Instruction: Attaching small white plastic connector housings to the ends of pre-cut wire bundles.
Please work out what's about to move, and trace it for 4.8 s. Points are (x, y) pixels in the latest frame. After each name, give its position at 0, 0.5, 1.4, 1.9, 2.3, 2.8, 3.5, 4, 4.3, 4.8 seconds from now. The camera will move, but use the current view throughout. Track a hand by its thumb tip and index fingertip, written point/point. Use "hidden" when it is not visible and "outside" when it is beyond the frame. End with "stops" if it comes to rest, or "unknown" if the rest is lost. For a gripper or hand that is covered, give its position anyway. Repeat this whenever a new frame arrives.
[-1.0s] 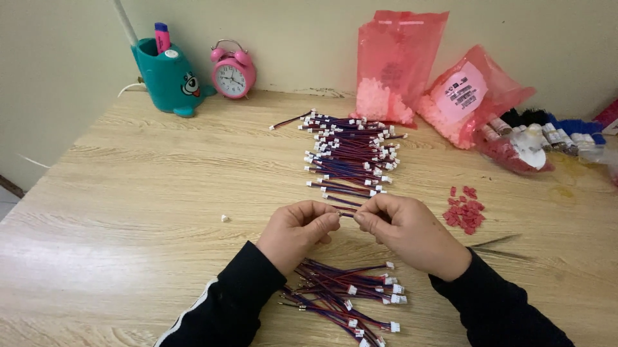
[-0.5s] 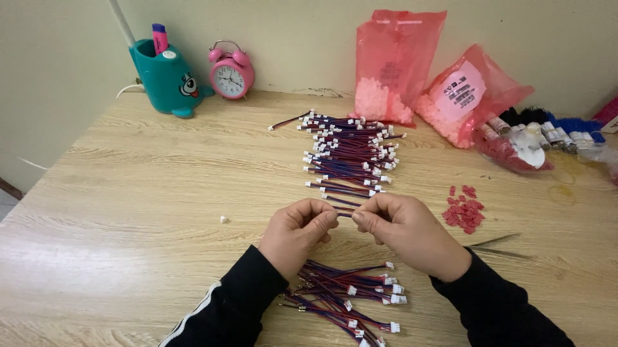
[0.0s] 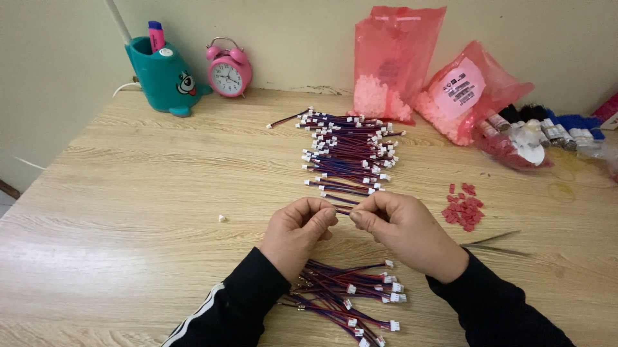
left hand: (333, 210)/(335, 211) (333, 209)/(335, 213) (331, 208)/(333, 211) (333, 210)/(336, 213) (333, 209)/(335, 209) (324, 205)/(323, 197) (320, 205)/(325, 210) (325, 209)/(326, 215) stops
right hand: (355, 215)/(353, 219) (356, 212)/(353, 216) (356, 213)/(353, 217) (354, 214)/(350, 221) (346, 211)/(341, 211) (350, 203)/(342, 206) (345, 207)/(339, 210) (343, 210)/(338, 213) (344, 213)/(342, 216) (341, 215)/(341, 218)

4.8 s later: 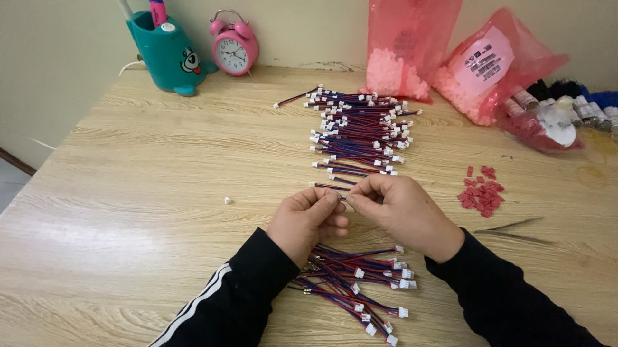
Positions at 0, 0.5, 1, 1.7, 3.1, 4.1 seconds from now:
left hand: (335, 195)/(340, 200) (329, 191)/(332, 195) (327, 189)/(334, 193) (329, 189)/(335, 193) (324, 192)/(317, 181) (328, 195)/(329, 187)

